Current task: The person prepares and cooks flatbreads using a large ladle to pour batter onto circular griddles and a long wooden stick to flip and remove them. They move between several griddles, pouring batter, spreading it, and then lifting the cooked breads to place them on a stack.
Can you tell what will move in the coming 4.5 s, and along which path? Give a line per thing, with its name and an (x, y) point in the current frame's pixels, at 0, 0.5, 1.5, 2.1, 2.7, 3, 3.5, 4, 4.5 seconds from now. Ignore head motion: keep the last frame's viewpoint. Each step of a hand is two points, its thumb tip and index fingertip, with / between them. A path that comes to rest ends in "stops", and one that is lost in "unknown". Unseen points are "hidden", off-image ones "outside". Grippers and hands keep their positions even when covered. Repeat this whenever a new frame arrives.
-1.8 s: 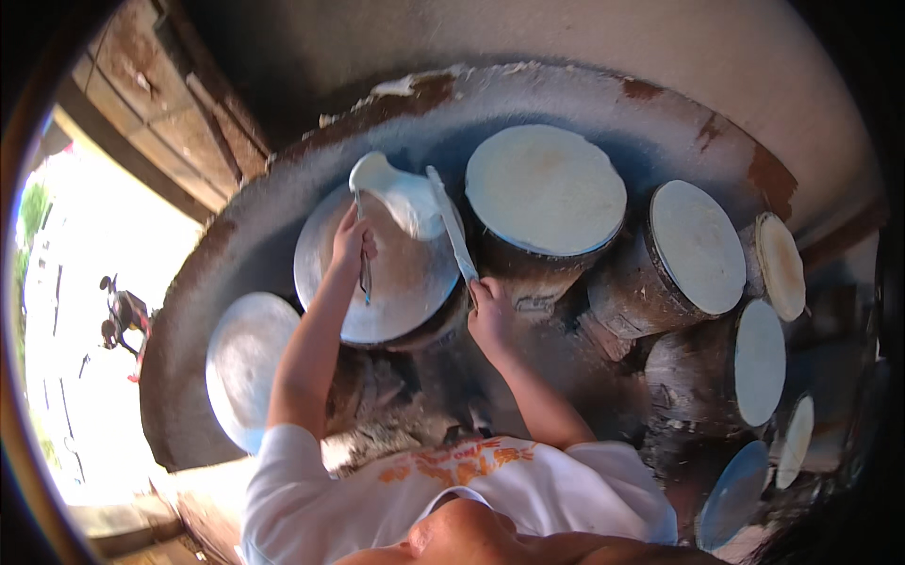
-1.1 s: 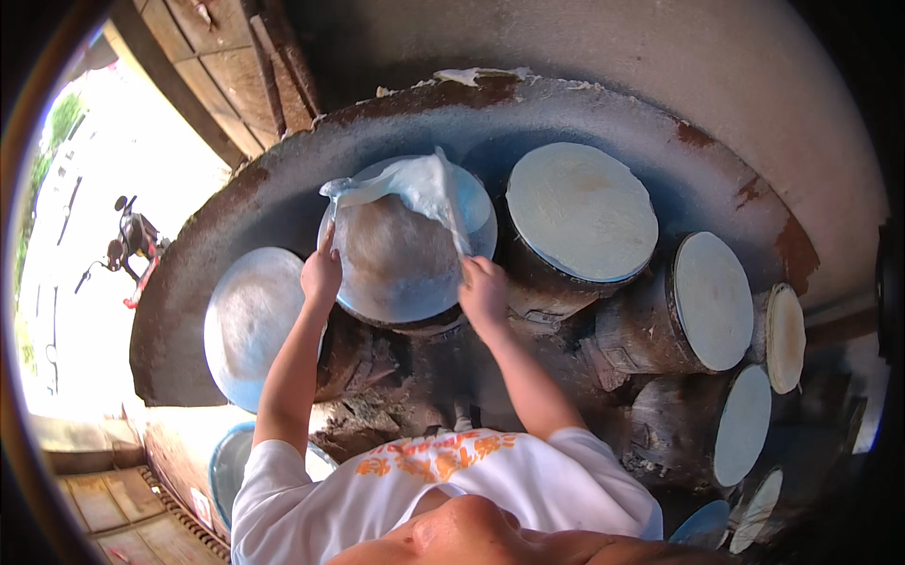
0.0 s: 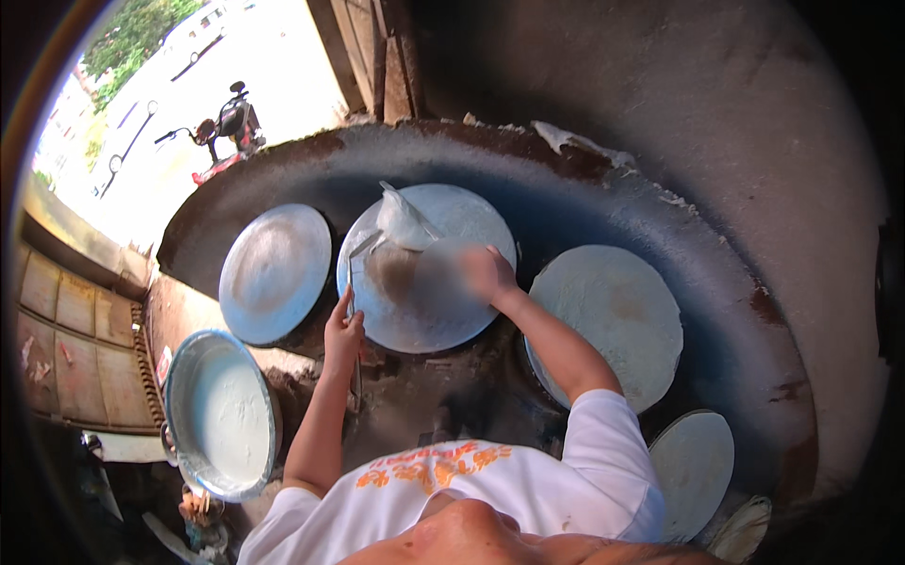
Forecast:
metal ladle: (351, 294) (367, 321) (360, 330) (235, 318) (246, 331) (284, 311) (382, 287) (377, 266) (358, 313)
long wooden spreading stick: (428, 230) (396, 252) (471, 281) (368, 339) (441, 349) (384, 352) (486, 350) (442, 313) (406, 334)
left hand: (360, 316)/(349, 290) (372, 362)/(365, 332) (365, 367)/(356, 334) (231, 337)/(238, 312) (244, 355)/(252, 321) (283, 336)/(292, 299) (367, 304)/(367, 308) (384, 261)/(368, 273) (350, 307)/(336, 319)
right hand: (468, 268)/(466, 263) (447, 272)/(440, 265) (510, 314)/(495, 298) (357, 363)/(368, 355) (433, 384)/(443, 373) (431, 382)/(439, 367) (482, 386)/(485, 375) (470, 372)/(476, 357) (411, 375)/(423, 356)

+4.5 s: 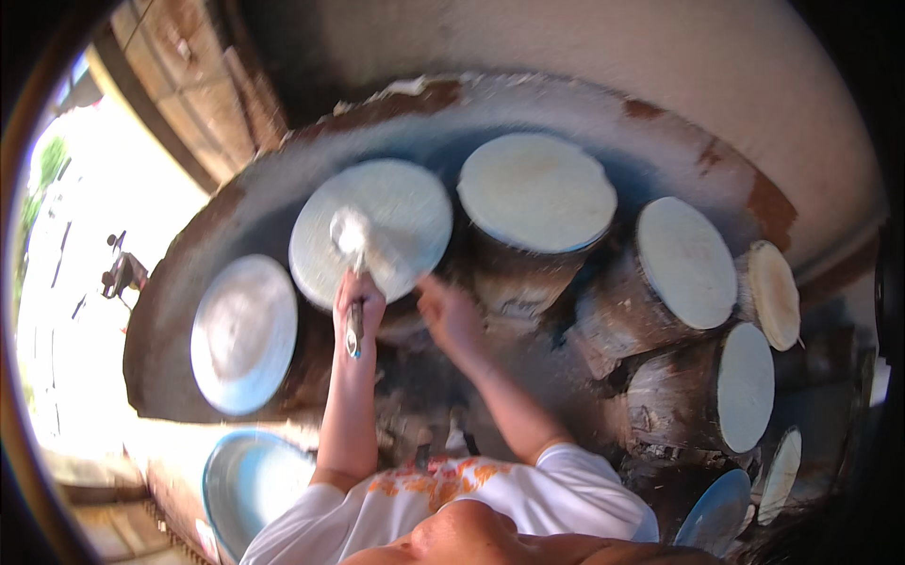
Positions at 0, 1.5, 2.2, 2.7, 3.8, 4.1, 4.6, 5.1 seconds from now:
metal ladle: (356, 268) (228, 317) (179, 361) (182, 375) (213, 433) (259, 424) (180, 410) (177, 459)
long wooden spreading stick: (403, 271) (274, 298) (251, 286) (250, 271) (264, 341) (269, 355) (244, 408) (278, 353)
left hand: (347, 268)/(339, 287) (236, 326)/(225, 309) (180, 367)/(187, 389) (188, 385)/(197, 400) (227, 430)/(213, 430) (276, 425)/(258, 427) (212, 434)/(189, 421) (207, 481)/(185, 459)
right hand: (428, 303)/(427, 282) (306, 341)/(297, 330) (289, 304)/(278, 302) (282, 285)/(269, 286) (301, 298)/(286, 307) (321, 340)/(305, 340) (275, 415)/(271, 404) (284, 375)/(284, 366)

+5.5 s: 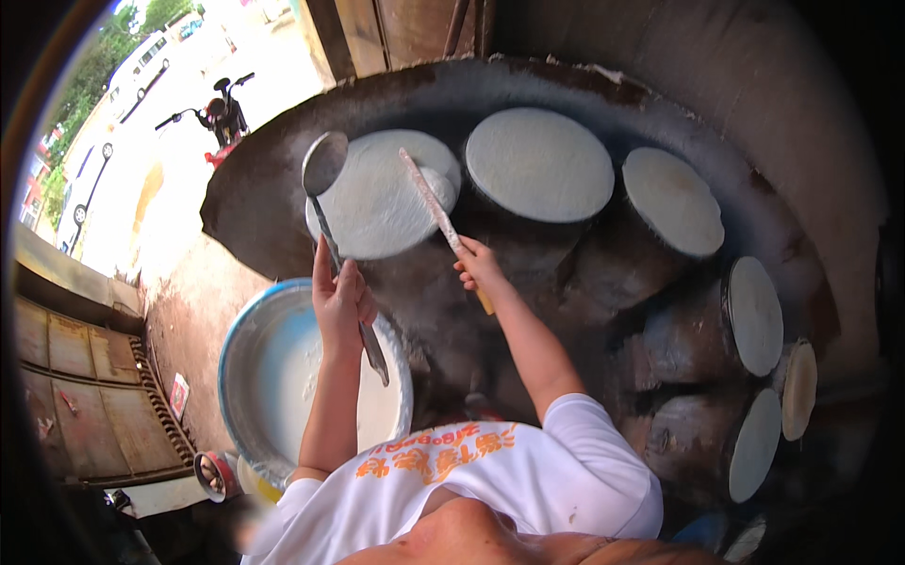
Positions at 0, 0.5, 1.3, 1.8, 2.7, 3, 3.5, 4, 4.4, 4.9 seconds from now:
metal ladle: (325, 234) (378, 187) (383, 213) (394, 167) (666, 186) (657, 181) (651, 185) (673, 168) (651, 177) (758, 481)
long wooden spreading stick: (443, 222) (442, 210) (450, 244) (432, 257) (696, 217) (695, 210) (676, 199) (714, 182) (684, 216) (681, 530)
left hand: (349, 263)/(324, 233) (381, 200)/(374, 197) (387, 212)/(381, 229) (389, 170)/(385, 197) (663, 188)/(663, 191) (656, 181)/(655, 183) (650, 184)/(647, 189) (669, 163)/(666, 172) (650, 174)/(648, 181) (755, 470)/(750, 466)
right hand: (457, 249)/(453, 240) (483, 232)/(476, 227) (475, 276)/(468, 268) (468, 284)/(465, 267) (696, 253)/(698, 247) (700, 255)/(701, 247) (688, 245)/(685, 239) (710, 234)/(715, 224) (681, 258)/(680, 256) (640, 533)/(647, 539)

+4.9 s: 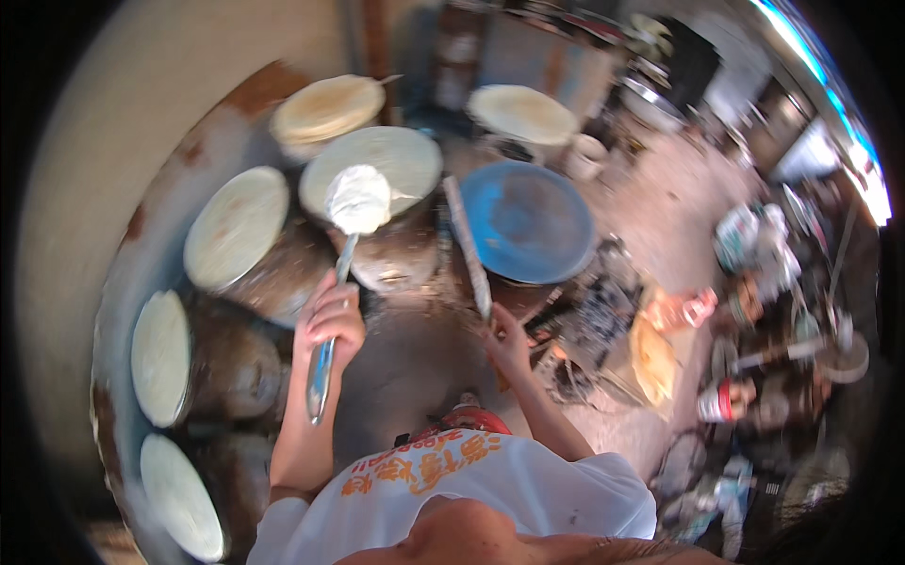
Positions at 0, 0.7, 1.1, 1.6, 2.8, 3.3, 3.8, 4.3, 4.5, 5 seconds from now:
metal ladle: (346, 257) (575, 221) (556, 197) (529, 162) (481, 200) (492, 246) (499, 293) (472, 263) (477, 274) (448, 217)
long wooden spreading stick: (472, 266) (587, 255) (577, 252) (565, 208) (549, 196) (532, 207) (529, 243) (560, 222) (575, 253) (479, 237)
left hand: (333, 270)/(320, 302) (570, 239)/(574, 218) (549, 215)/(559, 197) (519, 187)/(519, 169) (497, 225)/(480, 204) (498, 279)/(487, 254) (506, 325)/(498, 299) (480, 288)/(468, 263) (484, 305)/(476, 277) (460, 258)/(446, 227)
right hand: (481, 330)/(491, 308) (560, 300)/(575, 284) (551, 301)/(560, 281) (555, 270)/(560, 250) (582, 242)/(571, 229) (572, 241)/(562, 232) (584, 264)/(569, 254) (599, 270)/(588, 257) (606, 290)/(595, 279) (487, 285)/(491, 274)

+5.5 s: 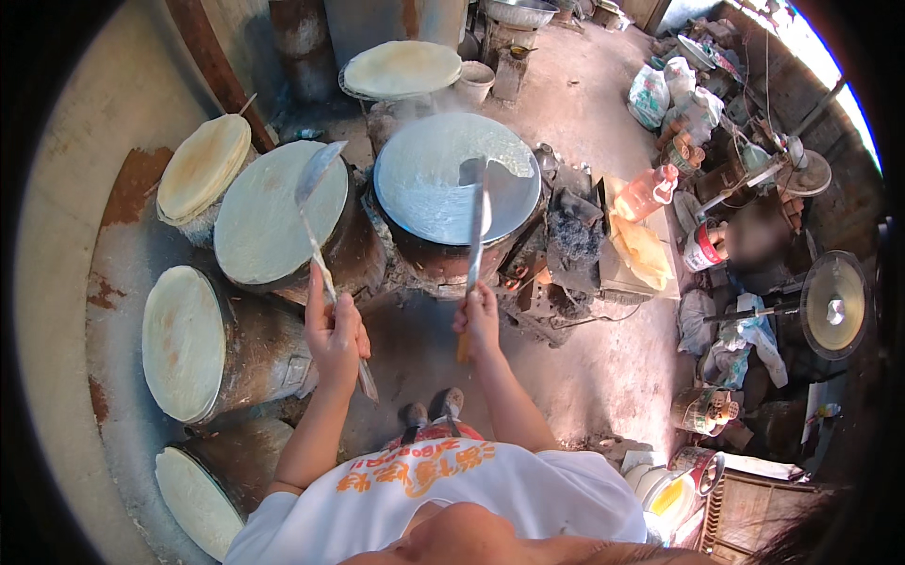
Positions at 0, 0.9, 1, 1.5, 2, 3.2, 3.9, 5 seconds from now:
metal ladle: (317, 254) (407, 202) (424, 196) (470, 190) (486, 152) (441, 185) (399, 259) hidden
long wooden spreading stick: (475, 251) (490, 253) (532, 217) (537, 189) (507, 179) (535, 219) (490, 204) (151, 264)
left hand: (346, 289)/(321, 256) (430, 238)/(407, 207) (446, 236)/(424, 204) (481, 220)/(464, 190) (497, 178)/(482, 155) (447, 184)/(442, 177) (418, 315)/(417, 281) outside
right hand: (469, 286)/(473, 274) (529, 277)/(519, 272) (554, 251)/(544, 245) (560, 221)/(551, 216) (535, 220)/(536, 211) (555, 262)/(548, 246) (535, 251)/(524, 244) (191, 254)/(188, 243)

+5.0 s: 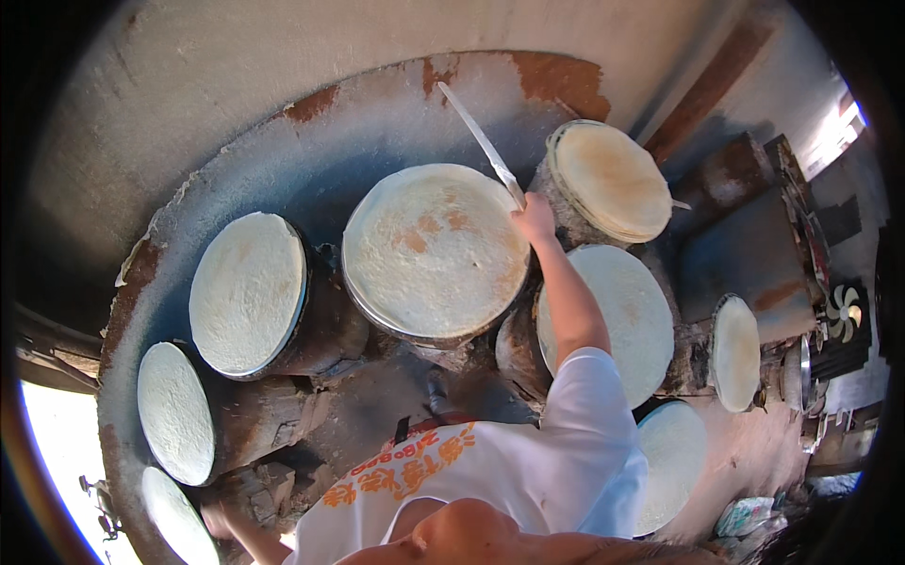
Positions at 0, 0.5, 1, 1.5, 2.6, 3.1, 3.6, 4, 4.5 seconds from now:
long wooden spreading stick: (489, 153) (465, 138) (417, 114) (662, 210) (735, 406) (654, 255) (650, 251) (653, 240) (706, 267)
round flatbread with brown spots: (436, 251) (438, 244) (433, 236) (534, 234) (727, 354) stops
left hand: (194, 479)/(194, 476) (372, 195)/(372, 175) (372, 170)/(374, 167) (466, 113)/(466, 115) (628, 242)/(632, 236) (579, 245)/(584, 234) (609, 255)/(624, 250) (614, 251)/(615, 248) (602, 247)/(593, 235)
right hand: (517, 210)/(529, 203) (510, 204)/(517, 202) (503, 204)/(509, 192) (623, 290)/(637, 297) (713, 405)/(709, 412) (651, 324)/(658, 319) (654, 314)/(662, 312) (661, 321)/(667, 314) (684, 338)/(689, 342)

